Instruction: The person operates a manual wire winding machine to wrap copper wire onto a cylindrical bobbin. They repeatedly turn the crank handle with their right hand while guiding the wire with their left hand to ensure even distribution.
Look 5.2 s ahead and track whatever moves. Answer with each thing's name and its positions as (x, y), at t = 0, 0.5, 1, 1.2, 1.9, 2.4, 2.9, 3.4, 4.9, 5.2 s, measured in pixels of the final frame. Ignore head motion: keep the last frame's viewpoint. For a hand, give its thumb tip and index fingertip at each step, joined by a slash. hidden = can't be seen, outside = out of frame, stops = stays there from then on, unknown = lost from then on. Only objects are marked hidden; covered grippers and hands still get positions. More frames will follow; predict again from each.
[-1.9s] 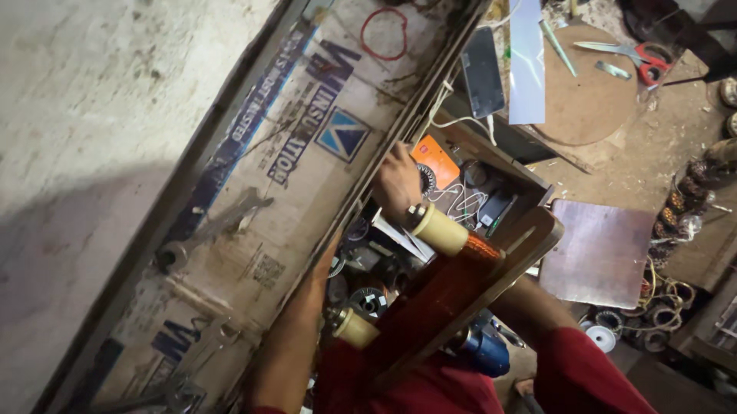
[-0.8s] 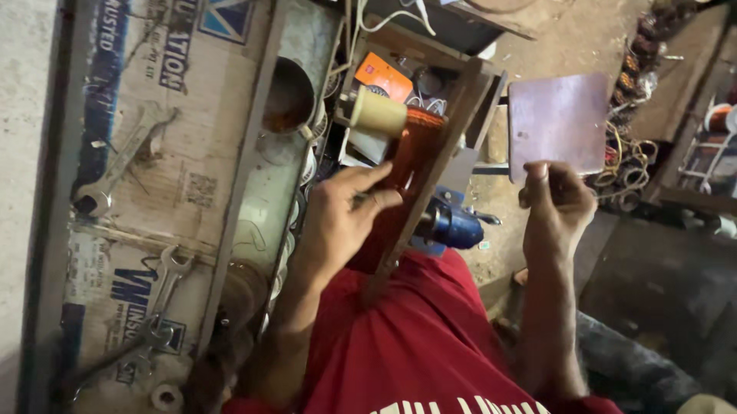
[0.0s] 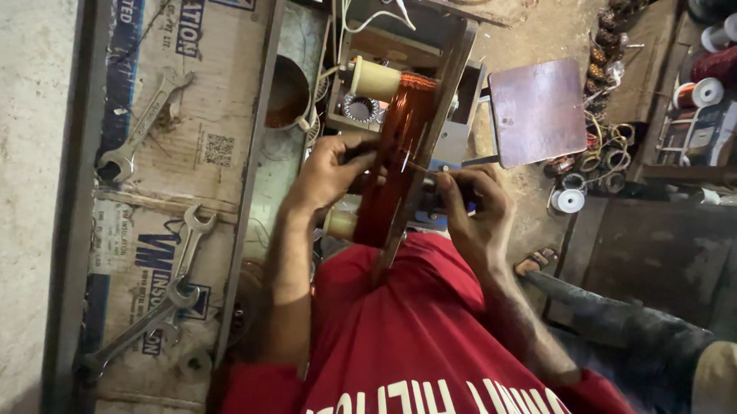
wooden winding frame with copper wire coil: (397, 159) (394, 161) (386, 162) (382, 163) (382, 172) (389, 167) (390, 168) (390, 163) (372, 180) (400, 156)
dark metal crank handle: (483, 184) (483, 184) (483, 184) (483, 184) (470, 241) (486, 200) (486, 200) hidden (489, 160) (488, 186)
left hand: (377, 157)/(389, 143) (379, 157)/(385, 147) (373, 151)/(380, 140) (376, 149)/(370, 126) (366, 161)/(369, 147) (380, 164)/(380, 146) (378, 153)/(376, 144) (351, 171)/(352, 158) (334, 256)/(342, 261) (356, 273)/(361, 263)
right hand: (443, 179)/(444, 179) (410, 172)/(417, 169) (397, 138)/(398, 130) (376, 144)/(378, 134) (376, 143)/(370, 127) (387, 147)/(384, 120) (406, 168)/(405, 142) (404, 93)/(410, 62) (475, 86)/(466, 79) (470, 197)/(469, 162)

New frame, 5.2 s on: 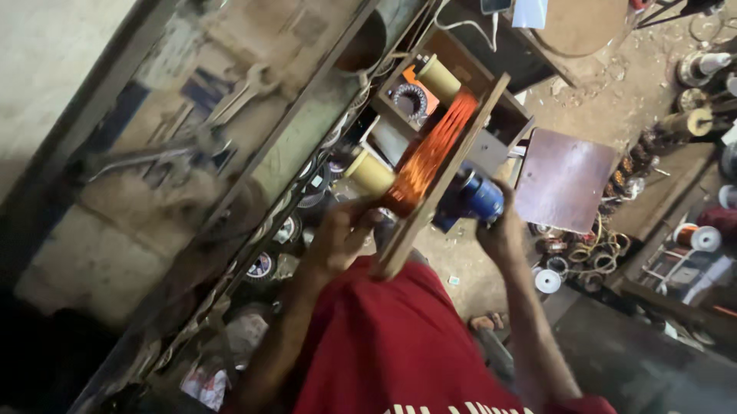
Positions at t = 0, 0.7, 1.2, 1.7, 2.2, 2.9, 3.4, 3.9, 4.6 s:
wooden winding frame with copper wire coil: (435, 159) (476, 135) (467, 131) (461, 149) (466, 148) (470, 155) (457, 131) (459, 146) (467, 153)
dark metal crank handle: (493, 224) (494, 219) (502, 222) (541, 193) (485, 233) (533, 197) (509, 246) (522, 199) (550, 199)
left hand: (374, 218)/(378, 216) (322, 258)/(321, 269) (327, 249)/(327, 259) (332, 244)/(326, 259) (332, 245)/(329, 263) (333, 245)/(330, 259) (333, 241)/(326, 261) (330, 240)/(329, 257) (336, 238)/(327, 254)
right hand: (483, 218)/(499, 188) (462, 217)/(508, 208) (493, 225)/(491, 235) (568, 141)/(554, 176) (489, 222)/(494, 223) (557, 167)/(549, 179) (543, 226)/(542, 225) (514, 182)/(513, 182) (587, 169)/(586, 175)

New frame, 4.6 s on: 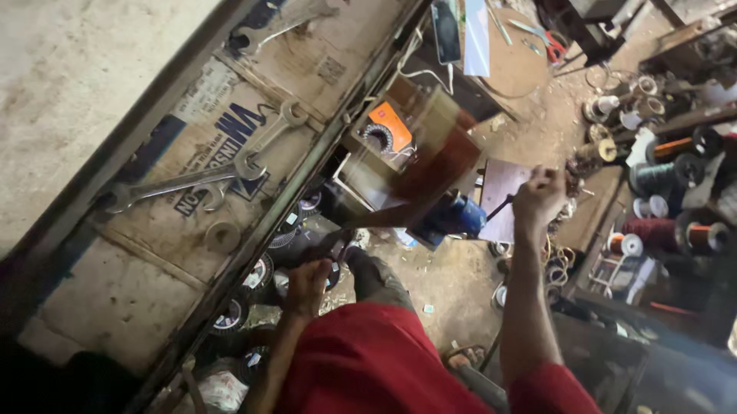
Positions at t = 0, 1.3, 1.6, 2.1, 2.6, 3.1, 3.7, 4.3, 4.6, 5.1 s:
wooden winding frame with copper wire coil: (435, 167) (426, 163) (429, 152) (421, 164) (420, 157) (418, 162) (413, 160) (424, 170) (421, 165) (424, 156)
dark metal crank handle: (511, 200) (454, 244) (506, 236) (467, 225) (513, 212) (450, 245) (488, 194) (494, 258) (501, 198) (460, 263)
right hand: (539, 169)/(539, 173) (463, 229)/(464, 227) (540, 203)/(537, 205) (455, 213)/(460, 206) (560, 177)/(546, 181) (465, 227)/(462, 229) (500, 167)/(490, 177) (522, 229)/(517, 226) (527, 165)/(520, 171) (478, 246)/(478, 241)

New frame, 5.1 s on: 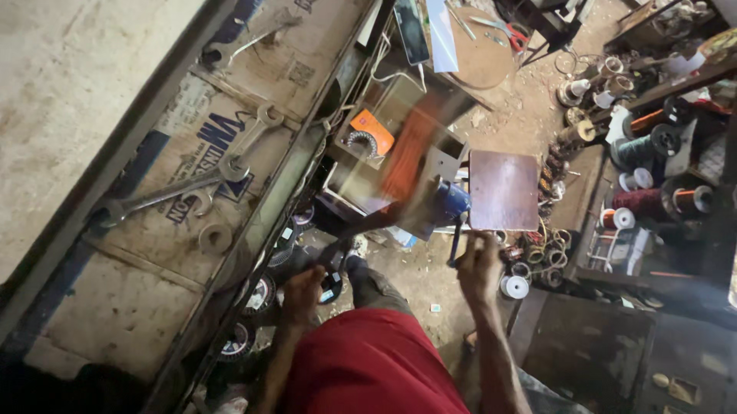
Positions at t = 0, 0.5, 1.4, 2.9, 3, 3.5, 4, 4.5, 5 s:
wooden winding frame with copper wire coil: (409, 159) (417, 176) (416, 171) (404, 170) (402, 170) (415, 163) (411, 164) (422, 172) (408, 160)
dark metal crank handle: (454, 259) (486, 203) (487, 196) (456, 265) (474, 257) (479, 192) (465, 255) (488, 198) (450, 265)
right hand: (469, 241)/(469, 236) (502, 179)/(504, 177) (507, 167)/(509, 172) (494, 232)/(495, 230) (524, 226)/(525, 221) (481, 165)/(486, 171) (477, 231)/(479, 226) (501, 166)/(501, 167) (469, 230)/(470, 227)

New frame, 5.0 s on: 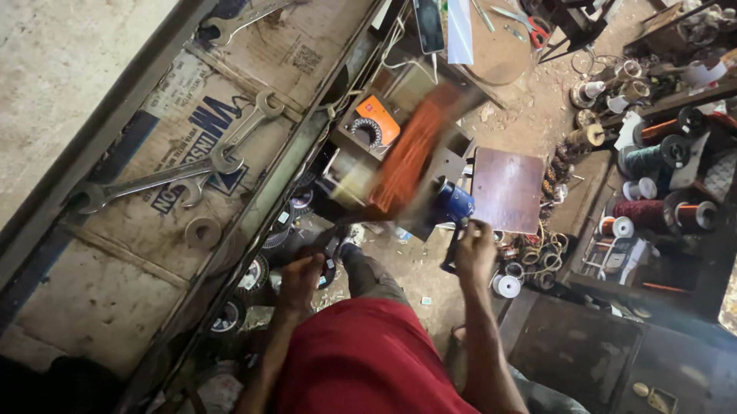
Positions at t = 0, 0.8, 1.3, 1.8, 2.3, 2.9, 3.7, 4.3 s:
wooden winding frame with copper wire coil: (412, 152) (408, 167) (401, 158) (403, 165) (406, 170) (401, 166) (401, 158) (406, 150)
dark metal crank handle: (448, 262) (468, 201) (456, 263) (501, 188) (444, 233) (500, 205) (439, 261) (502, 191)
left hand: (319, 254)/(315, 278) (317, 254)/(312, 277) (318, 252)/(312, 274) (312, 242)/(308, 264) (316, 246)/(312, 266) (314, 254)/(308, 275) stops
right hand: (470, 227)/(471, 224) (477, 174)/(479, 174) (512, 235)/(512, 230) (555, 155)/(556, 155) (458, 214)/(461, 205) (553, 164)/(553, 166) (467, 244)/(465, 242) (426, 193)/(432, 165)

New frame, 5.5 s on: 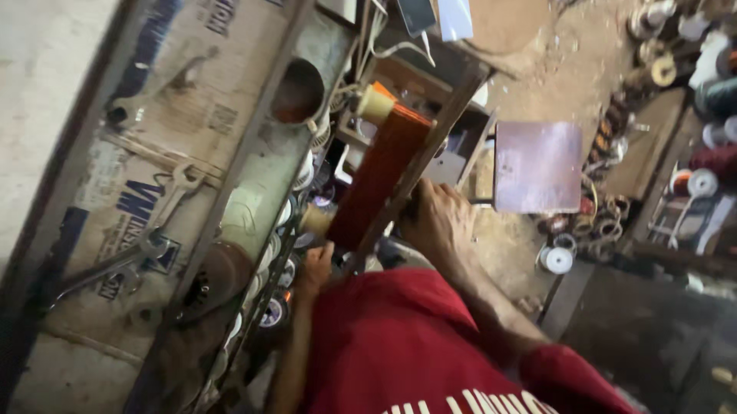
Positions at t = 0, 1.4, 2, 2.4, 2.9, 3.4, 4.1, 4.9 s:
wooden winding frame with copper wire coil: (382, 178) (394, 148) stops
left hand: (331, 243)/(328, 256) (301, 107)/(300, 107) (308, 86)/(286, 74) (306, 82)/(286, 71) (300, 91)/(282, 80) (297, 91)/(282, 80) (290, 92)/(277, 81) (298, 97)/(292, 88)
right hand: (402, 212)/(417, 196) (418, 90)/(422, 82) (327, 77)/(315, 61) (365, 64)/(361, 57) (390, 39)/(392, 49) (362, 96)/(366, 90) (326, 73)/(323, 69) (442, 61)/(441, 65)

